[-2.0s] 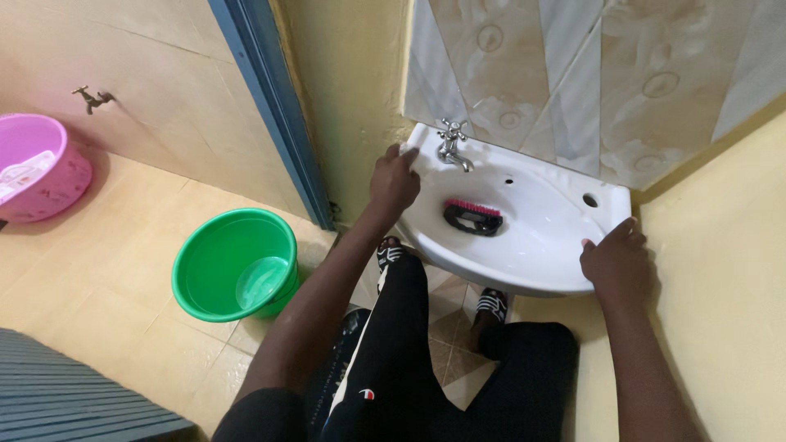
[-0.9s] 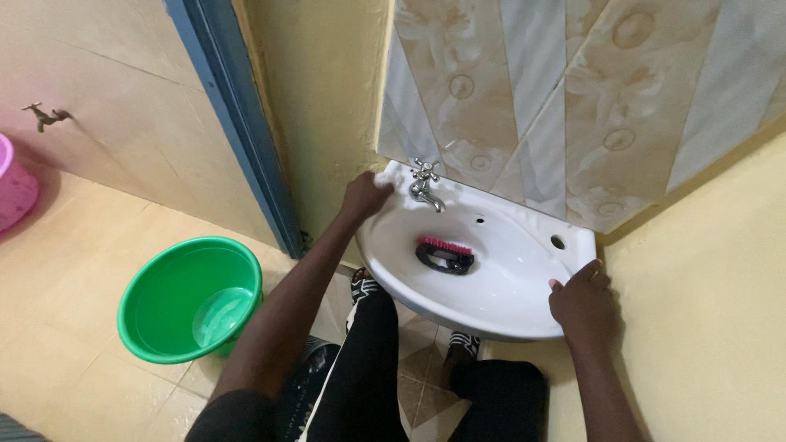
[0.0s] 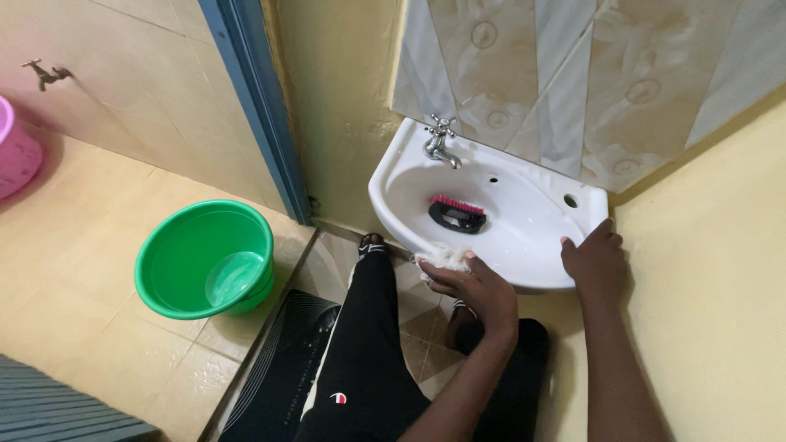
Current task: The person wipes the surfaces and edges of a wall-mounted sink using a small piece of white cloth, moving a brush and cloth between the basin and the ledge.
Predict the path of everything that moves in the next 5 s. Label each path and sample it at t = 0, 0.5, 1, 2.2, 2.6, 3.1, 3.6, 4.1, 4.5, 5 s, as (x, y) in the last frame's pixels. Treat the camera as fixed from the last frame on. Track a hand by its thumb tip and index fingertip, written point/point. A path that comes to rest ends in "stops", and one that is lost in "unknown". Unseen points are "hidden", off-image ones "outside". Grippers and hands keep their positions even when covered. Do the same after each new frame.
small white cloth: (445, 259) (380, 144) hidden (587, 266) (599, 206) (548, 190) (502, 176) (526, 210) (547, 240) (553, 208)
left hand: (470, 254)/(415, 261) (387, 172)/(380, 139) (442, 252)/(428, 250) (568, 271)/(607, 255) (593, 222)/(602, 209) (524, 198)/(531, 172) (497, 190)/(497, 157) (522, 207)/(538, 165) (530, 236)/(554, 194) (532, 227)/(561, 203)
right hand: (563, 242)/(615, 224) (552, 239)/(603, 223) (555, 235)/(605, 222) (663, 249)/(631, 251) (644, 238)/(655, 247) (586, 221)/(619, 225) (563, 250)/(604, 231) (560, 260)/(614, 227) (568, 257)/(624, 225) (569, 256)/(622, 224)

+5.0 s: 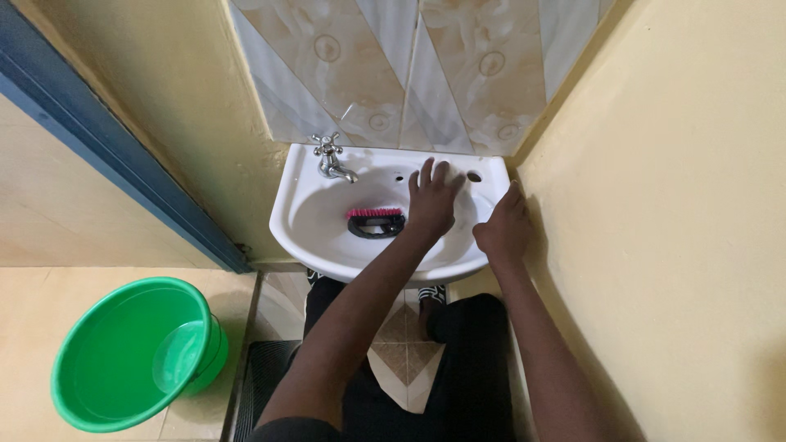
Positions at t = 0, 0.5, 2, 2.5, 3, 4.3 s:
small white cloth: (456, 184) (458, 185) (465, 166) (409, 207) (418, 207) (432, 173)
left hand: (443, 207)/(461, 177) (444, 213)/(470, 186) (471, 188)/(478, 163) (392, 197)/(383, 152) (405, 201)/(410, 153) (434, 211)/(442, 163)
right hand: (482, 225)/(516, 182) (483, 224)/(516, 183) (499, 202)/(518, 183) (500, 204)/(515, 185) (499, 202)/(512, 186) (476, 216)/(499, 189)

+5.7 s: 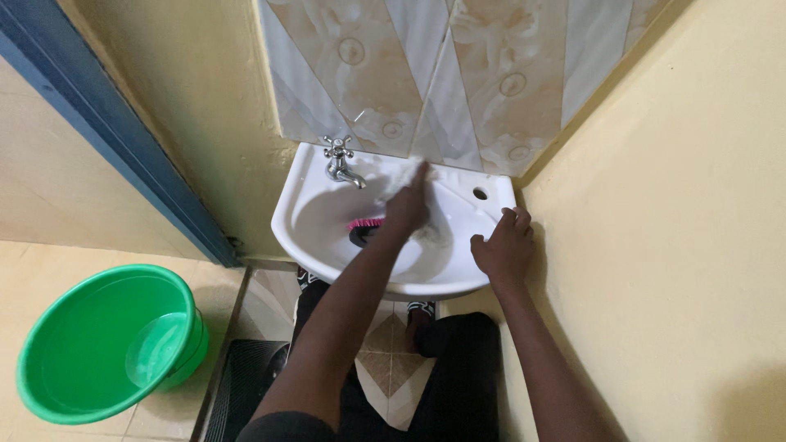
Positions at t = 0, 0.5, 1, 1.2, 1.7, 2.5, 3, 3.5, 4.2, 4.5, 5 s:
small white cloth: (399, 188) (380, 188) (436, 233) (421, 210) (437, 170) (438, 222) (409, 221) (441, 167) (411, 226) (422, 229) (414, 185)
left hand: (422, 216)/(426, 165) (413, 206)/(397, 157) (437, 194)/(455, 165) (408, 178)/(407, 163) (433, 198)/(437, 182) (433, 200)/(432, 186) (391, 185)/(389, 177) (439, 195)/(440, 176) (365, 184)/(362, 147) (389, 186)/(381, 159) (438, 194)/(439, 166)

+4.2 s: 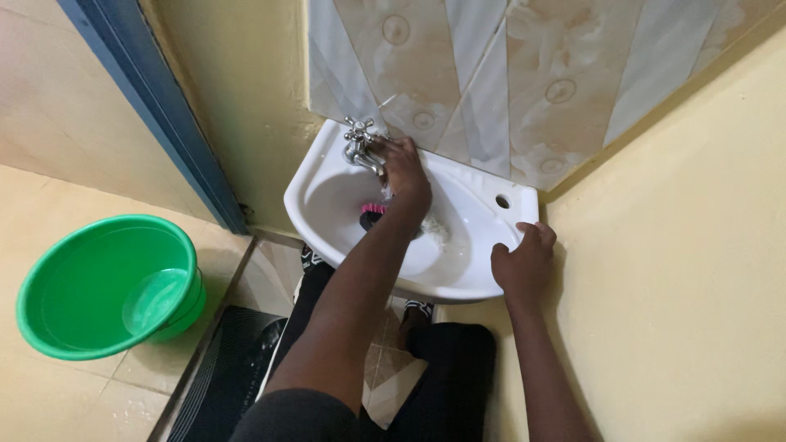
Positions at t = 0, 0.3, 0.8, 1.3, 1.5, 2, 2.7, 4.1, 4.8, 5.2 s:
small white cloth: (429, 226) (440, 231) (439, 185) (450, 204) (467, 172) (456, 165) (493, 203) (499, 199) (509, 204) (504, 212)
left hand: (390, 175)/(393, 136) (413, 181)/(410, 152) (463, 198)/(469, 169) (492, 215)/(504, 202) (459, 196)/(477, 175) (454, 200)/(468, 175) (480, 219)/(496, 204) (497, 231)/(512, 208) (497, 237)/(520, 213) (497, 232)/(511, 221)
right hand: (503, 249)/(520, 226) (503, 249)/(521, 227) (508, 246)/(522, 225) (504, 251)/(523, 229) (503, 252)/(520, 230) (503, 252)/(531, 229) (506, 251)/(541, 228) (557, 234)/(567, 226) (559, 232)/(561, 227) (557, 233)/(558, 226)

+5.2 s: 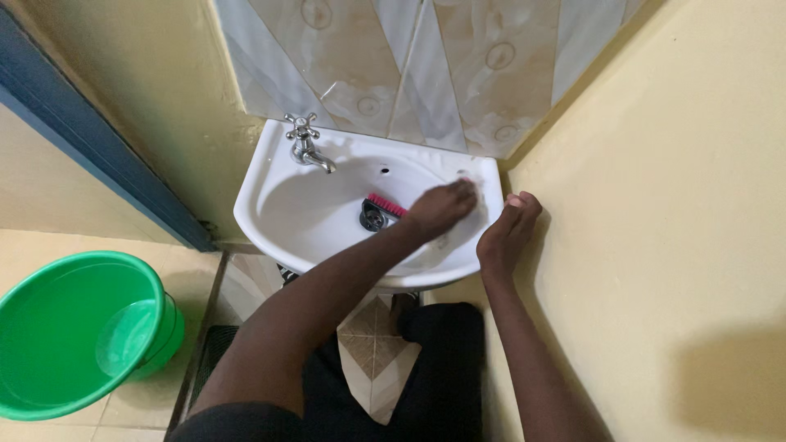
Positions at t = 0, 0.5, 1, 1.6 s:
small white cloth: (464, 187) (428, 187) (428, 176) (490, 200)
left hand: (461, 209)/(473, 195) (419, 169)/(424, 149) (419, 181)/(425, 166) (467, 208)/(467, 203)

